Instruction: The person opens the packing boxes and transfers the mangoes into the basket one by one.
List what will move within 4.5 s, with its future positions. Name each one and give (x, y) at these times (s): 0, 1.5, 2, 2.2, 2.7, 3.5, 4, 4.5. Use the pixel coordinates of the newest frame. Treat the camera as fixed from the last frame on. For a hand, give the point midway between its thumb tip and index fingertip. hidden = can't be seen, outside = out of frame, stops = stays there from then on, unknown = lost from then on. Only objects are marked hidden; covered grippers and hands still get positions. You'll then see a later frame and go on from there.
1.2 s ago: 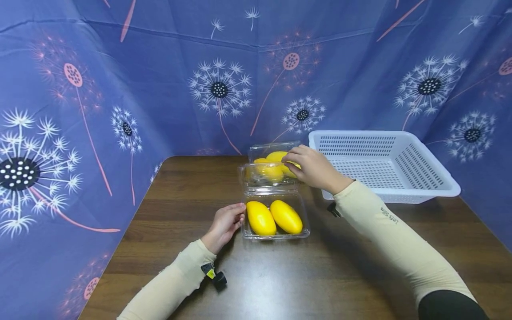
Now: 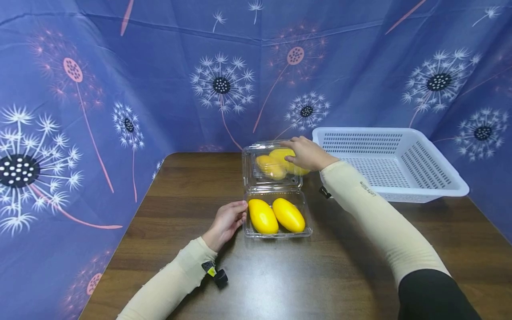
right hand: (287, 152) (296, 160) (297, 168) (296, 172) (293, 181) (289, 198) (286, 206) (285, 214)

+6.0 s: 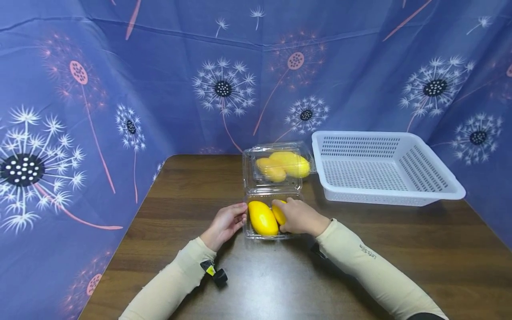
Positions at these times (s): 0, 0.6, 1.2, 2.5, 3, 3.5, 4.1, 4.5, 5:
yellow mango: (284, 215) (282, 211) (287, 204) (301, 177) (312, 170) (322, 160) (333, 155) (337, 154) (338, 153)
right hand: (282, 218) (282, 215) (288, 206) (302, 179) (309, 167) (319, 158) (330, 150) (334, 151) (335, 148)

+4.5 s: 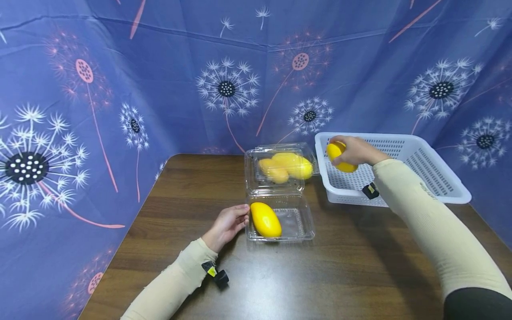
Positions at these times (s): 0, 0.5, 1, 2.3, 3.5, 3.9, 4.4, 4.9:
yellow mango: (340, 156) (342, 155) (344, 155) (335, 165) stops

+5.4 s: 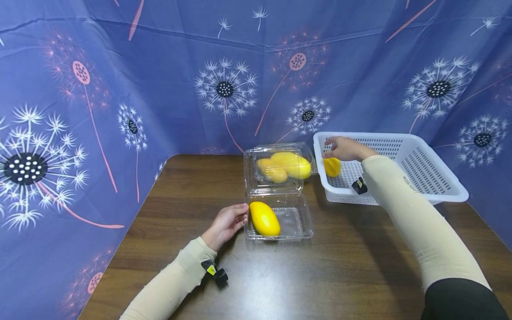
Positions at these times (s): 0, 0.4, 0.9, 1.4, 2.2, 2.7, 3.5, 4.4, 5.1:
right hand: (329, 150) (326, 151) (320, 155) (316, 156) (306, 169) (297, 179) (283, 196) (273, 210) (270, 214)

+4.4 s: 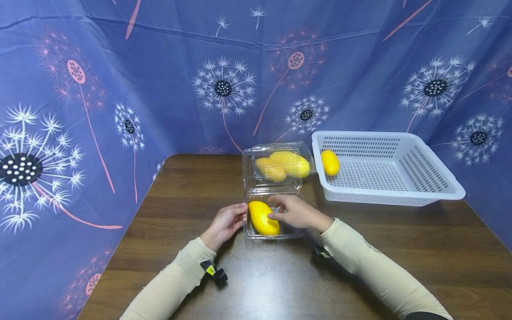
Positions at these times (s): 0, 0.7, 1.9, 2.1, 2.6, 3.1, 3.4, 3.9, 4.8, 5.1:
yellow mango: (263, 218) (263, 218) (262, 218) (262, 218) (264, 218) (271, 211) (273, 210) (275, 206) (280, 196) (283, 193)
right hand: (272, 210) (269, 214) (261, 214) (261, 215) (264, 214) (270, 206) (272, 205) (275, 201) (281, 189) (284, 185)

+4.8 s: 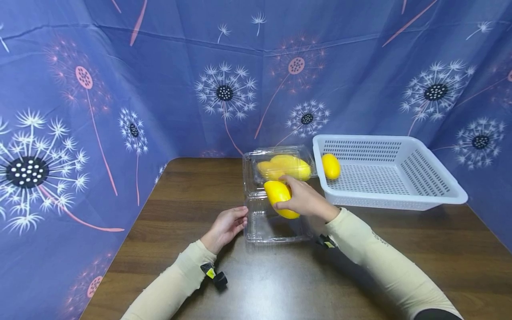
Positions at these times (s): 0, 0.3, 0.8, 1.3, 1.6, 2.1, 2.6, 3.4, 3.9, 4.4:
yellow mango: (281, 199) (283, 196) (289, 190) (295, 183) (300, 179) (310, 171) (320, 163) (333, 158) (343, 157) (347, 156)
right hand: (282, 192) (284, 188) (290, 183) (296, 176) (301, 171) (311, 163) (321, 156) (335, 150) (345, 151) (349, 150)

